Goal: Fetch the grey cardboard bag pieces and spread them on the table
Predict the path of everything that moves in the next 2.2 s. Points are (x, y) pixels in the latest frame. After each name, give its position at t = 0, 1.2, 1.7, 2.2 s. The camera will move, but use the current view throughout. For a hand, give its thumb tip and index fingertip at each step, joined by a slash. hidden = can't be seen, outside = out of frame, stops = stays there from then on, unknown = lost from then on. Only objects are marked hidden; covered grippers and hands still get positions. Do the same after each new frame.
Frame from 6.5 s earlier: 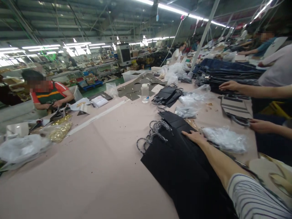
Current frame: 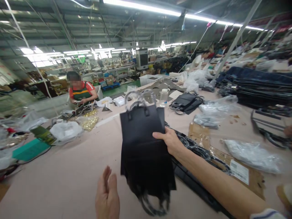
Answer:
stack of black bag panels with handles: (146, 149) (153, 165) stops
left hand: (114, 176)/(111, 170) outside unknown
right hand: (153, 137)/(154, 130) (139, 161)/(139, 163) outside unknown

